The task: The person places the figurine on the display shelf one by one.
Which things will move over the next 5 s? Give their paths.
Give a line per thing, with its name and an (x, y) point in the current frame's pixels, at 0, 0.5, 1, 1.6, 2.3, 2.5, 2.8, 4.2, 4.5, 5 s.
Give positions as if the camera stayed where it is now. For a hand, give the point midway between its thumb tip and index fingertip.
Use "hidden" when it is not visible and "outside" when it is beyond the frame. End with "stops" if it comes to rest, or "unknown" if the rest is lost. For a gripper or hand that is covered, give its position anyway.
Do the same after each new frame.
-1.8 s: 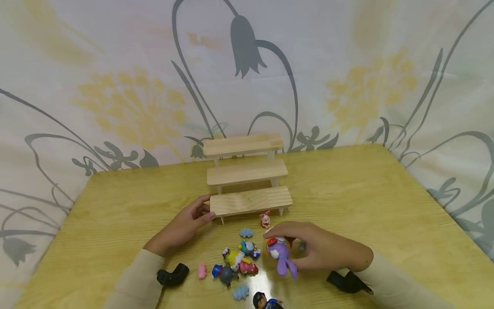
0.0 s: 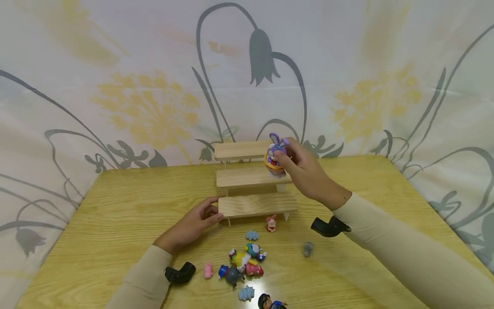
purple rabbit figurine: (276, 158) (259, 139) (243, 137) (228, 137) stops
right hand: (276, 152) (260, 132) (242, 129) (229, 131) (230, 131) (231, 132) (232, 133) (255, 164) (266, 185) (280, 200)

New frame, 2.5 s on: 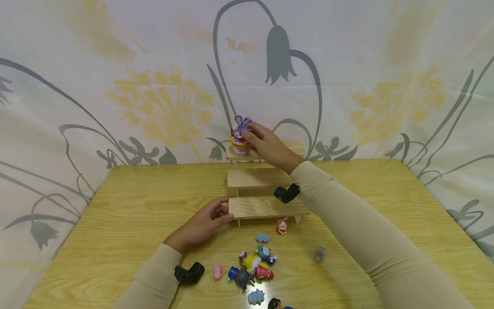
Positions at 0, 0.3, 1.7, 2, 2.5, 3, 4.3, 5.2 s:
right hand: (243, 131) (244, 132) (269, 164) (280, 186) (294, 203) (290, 219) (286, 224) (287, 230)

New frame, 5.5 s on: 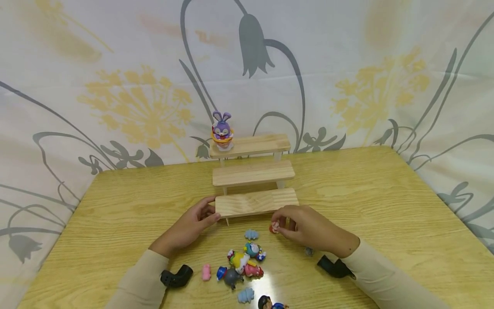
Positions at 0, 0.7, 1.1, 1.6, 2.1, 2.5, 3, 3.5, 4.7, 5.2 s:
pink Piglet figurine: (275, 227) (278, 231) (277, 233) (273, 221) (267, 196) (259, 174) (252, 152) (246, 141) (243, 139) (243, 138)
right hand: (276, 226) (277, 231) (276, 232) (275, 218) (267, 193) (261, 170) (252, 148) (247, 136) (243, 134) (243, 133)

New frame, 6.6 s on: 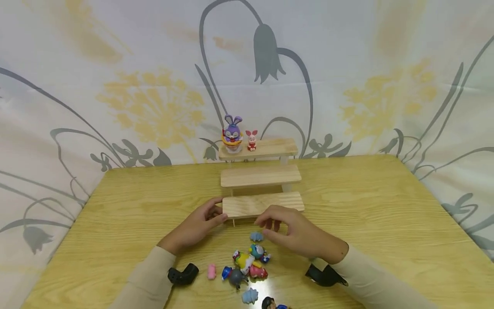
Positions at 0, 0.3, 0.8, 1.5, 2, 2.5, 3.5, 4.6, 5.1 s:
blue Doraemon figurine with teal hat: (259, 252) (259, 252) (259, 252) (259, 252) (257, 251) (260, 252) (262, 254) (267, 230) (275, 170)
right hand: (260, 228) (260, 237) (261, 249) (260, 246) (258, 250) (259, 253) (259, 256) (264, 231) (273, 171)

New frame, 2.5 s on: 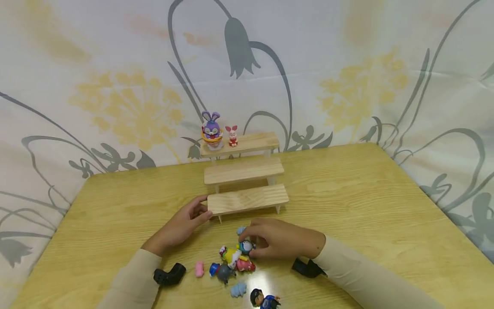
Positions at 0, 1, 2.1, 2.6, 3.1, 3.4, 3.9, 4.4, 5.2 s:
blue Doraemon figurine with teal hat: (246, 246) (248, 248) (251, 224) (256, 164) (255, 142) (256, 135) (252, 135) stops
right hand: (245, 247) (246, 250) (248, 225) (254, 166) (255, 142) (255, 133) (252, 134) (251, 134) (262, 145)

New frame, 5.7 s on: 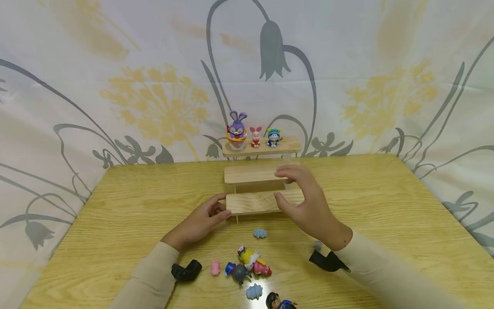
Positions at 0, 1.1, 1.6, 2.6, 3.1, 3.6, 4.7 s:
small light blue figurine: (260, 233) (260, 233) (259, 234) (266, 246) stops
right hand: (277, 184) (258, 238) (258, 237) (264, 247) stops

